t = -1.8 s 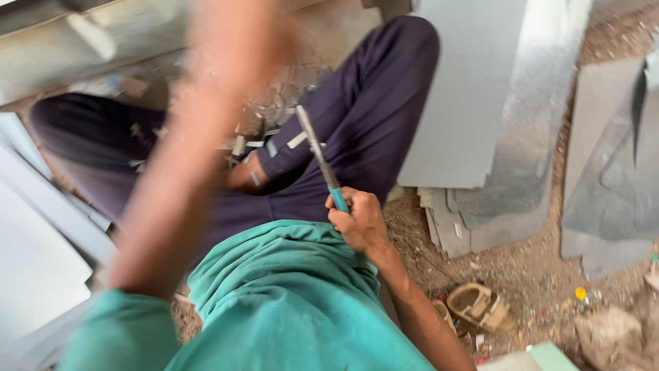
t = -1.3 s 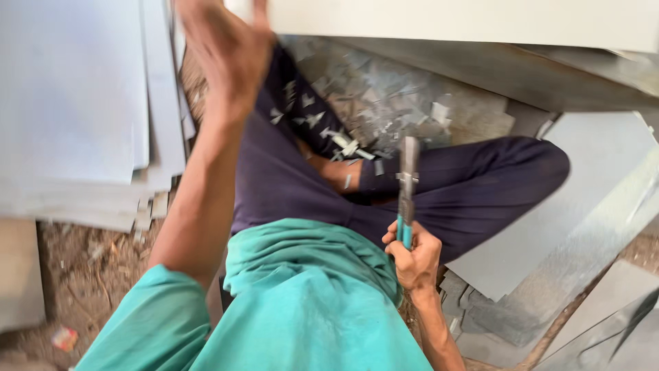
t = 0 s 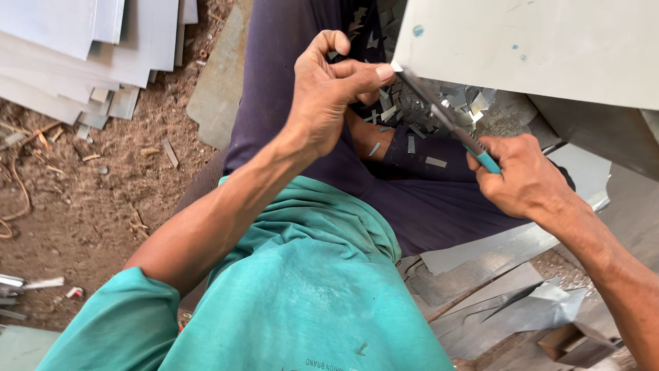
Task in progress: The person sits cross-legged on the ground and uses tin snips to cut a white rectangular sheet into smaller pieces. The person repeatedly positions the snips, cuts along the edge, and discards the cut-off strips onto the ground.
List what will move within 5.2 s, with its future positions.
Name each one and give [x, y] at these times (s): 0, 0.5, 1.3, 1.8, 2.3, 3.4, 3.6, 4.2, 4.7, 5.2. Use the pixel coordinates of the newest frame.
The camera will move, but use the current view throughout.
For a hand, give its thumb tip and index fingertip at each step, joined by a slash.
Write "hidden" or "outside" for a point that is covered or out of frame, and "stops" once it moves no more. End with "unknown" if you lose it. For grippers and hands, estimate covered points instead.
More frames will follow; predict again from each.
tin snips with teal handles: [446, 120] [440, 181] [430, 189] [440, 143] [443, 161] [416, 203] [425, 160] [425, 146] [424, 160] [443, 188]
white rectangular metal sheet: [535, 46] [537, 48] [535, 95] [538, 117] [522, 120] [438, 94] [450, 86] [476, 84] [462, 81] [447, 53]
left hand: [383, 69]/[355, 48] [387, 70]/[387, 47] [481, 94]/[470, 100] [450, 71]/[452, 72] [478, 47]/[461, 68] [449, 79]/[442, 79] [423, 109]/[426, 85] [418, 113]/[429, 68] [424, 102]/[423, 69] [508, 156]/[496, 155]
right hand: [483, 169]/[476, 169] [446, 231]/[444, 230] [418, 240]/[407, 227] [422, 203]/[412, 185] [432, 215]/[424, 206] [405, 254]/[392, 220] [414, 225]/[400, 185] [424, 215]/[406, 179] [421, 223]/[418, 219] [404, 218]/[406, 181]

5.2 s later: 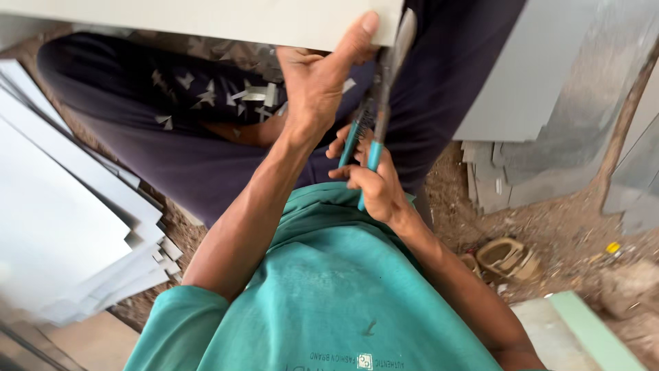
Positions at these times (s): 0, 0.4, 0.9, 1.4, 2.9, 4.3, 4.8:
tin snips with teal handles: [379, 107] [382, 94] [383, 119] [369, 118] [447, 110] [423, 108] [398, 117]
white rectangular metal sheet: [227, 19] [211, 12] [256, 19] [236, 25] [259, 38] stops
left hand: [369, 29]/[370, 35] [376, 32]/[375, 39] [344, 45]/[336, 42] [319, 77]/[311, 70] [412, 16]/[416, 16] [286, 145]/[271, 80] [181, 25]/[222, 5]
right hand: [357, 175]/[338, 137] [355, 167]/[342, 150] [405, 177]/[403, 173] [383, 174]/[379, 174] [408, 177]/[396, 162] [393, 169]/[379, 155] [370, 180]/[360, 166]

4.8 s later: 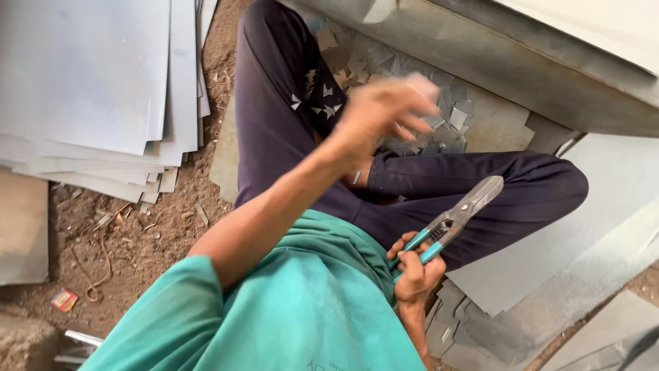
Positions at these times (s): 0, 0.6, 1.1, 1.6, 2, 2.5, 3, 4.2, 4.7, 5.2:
tin snips with teal handles: [453, 221] [387, 167] [378, 138] [384, 153] [409, 174] [416, 173] [419, 171] [424, 179] [382, 194] [351, 149]
white rectangular metal sheet: [587, 23] [454, 31] [430, 56] [445, 76] [353, 83] [345, 95] [362, 99] [345, 99] [382, 98] [404, 72]
left hand: [414, 84]/[428, 91] [337, 42]/[347, 56] [346, 74]/[350, 72] [361, 49]/[357, 69] [413, 104]/[416, 105] [414, 120]/[424, 115] [420, 98]/[410, 109] [439, 126]/[443, 134] [341, 80]/[343, 86] [311, 116]/[300, 76]
right hand: [405, 248]/[401, 234] [375, 221]/[369, 207] [364, 196]/[358, 180] [379, 198]/[378, 198] [371, 222]/[372, 185] [384, 222]/[383, 195] [416, 207]/[416, 207] [385, 214]/[380, 200] [381, 253]/[369, 227] [364, 208]/[354, 184]

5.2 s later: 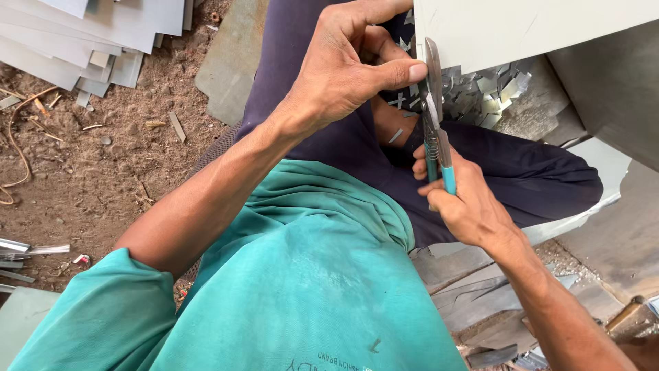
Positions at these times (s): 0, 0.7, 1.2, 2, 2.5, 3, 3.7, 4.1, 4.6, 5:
tin snips with teal handles: [433, 117] [443, 172] [428, 118] [442, 140] [459, 130] [454, 160] [441, 124] [444, 109] [441, 111] [472, 150]
white rectangular metal sheet: [520, 26] [511, 76] [515, 103] [512, 235] [528, 217] [483, 254] stops
white rectangular metal sheet: hidden hidden hidden outside outside outside [658, 27] [633, 9] [595, 41] [472, 9]
left hand: [416, 69]/outside [425, 33]/[423, 24] [449, 61]/[427, 32] [527, 298]/[541, 265] outside outside [449, 28]/[453, 13] [451, 30]/[456, 20] outside [513, 63]/[505, 72]
right hand: [434, 196]/[419, 159] [426, 236]/[417, 207] [410, 189]/[400, 168] [402, 199]/[396, 195] [407, 205]/[399, 199] [422, 207]/[413, 200] [424, 192]/[411, 160] [412, 177]/[402, 150] [413, 171]/[405, 168] [430, 199]/[424, 160]

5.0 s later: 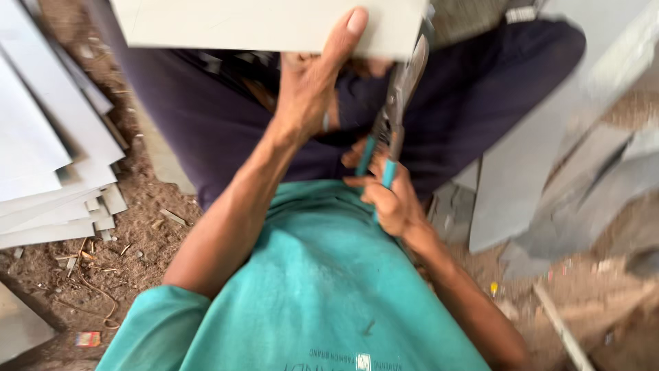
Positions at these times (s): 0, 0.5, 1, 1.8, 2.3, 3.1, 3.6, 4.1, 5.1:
tin snips with teal handles: [390, 124] [398, 117] [396, 108] [415, 124] [400, 117] [346, 88] [407, 97] [416, 153] [365, 100]
white rectangular metal sheet: [268, 25] [287, 49] [257, 38] [249, 26] [294, 54] [312, 10] [352, 17] [361, 38] [453, 40]
left hand: [344, 39]/[357, 44] [371, 56]/[383, 40] [342, 24]/[344, 26] [352, 33]/[359, 34] [406, 55]/[405, 62] [275, 65]/[270, 67] [330, 73]/[328, 48] [339, 59]/[338, 57] [317, 66]/[287, 51]
right hand: [368, 192]/[354, 154] [372, 192]/[367, 138] [401, 154]/[405, 149] [382, 187]/[371, 160] [373, 172]/[361, 160] [383, 161]/[359, 133] [429, 165]/[421, 152] [429, 215]/[414, 192] [380, 172]/[373, 163]

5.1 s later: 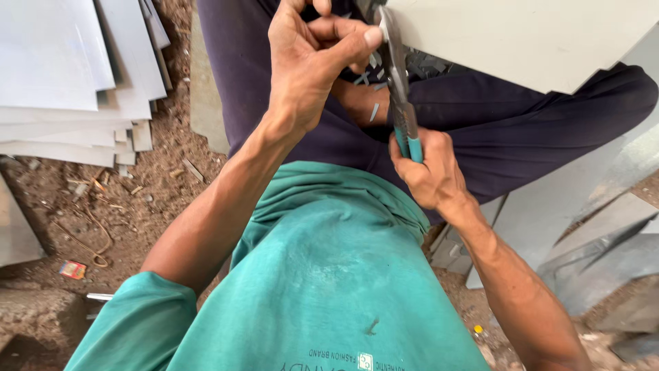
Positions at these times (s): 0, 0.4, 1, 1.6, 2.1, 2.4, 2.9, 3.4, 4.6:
tin snips with teal handles: [398, 87] [396, 133] [413, 118] [402, 62] [438, 103] [436, 145] [435, 99] [437, 94] [420, 137]
white rectangular metal sheet: [520, 36] outside outside outside outside outside [523, 33] [520, 41] [482, 63]
right hand: [401, 165]/[393, 154] [399, 198]/[397, 194] [420, 179]/[409, 174] [436, 128]/[424, 116] [454, 165]/[453, 162] [436, 191]/[425, 189] [437, 172]/[422, 151] [442, 164]/[433, 161] [391, 197]/[379, 182]

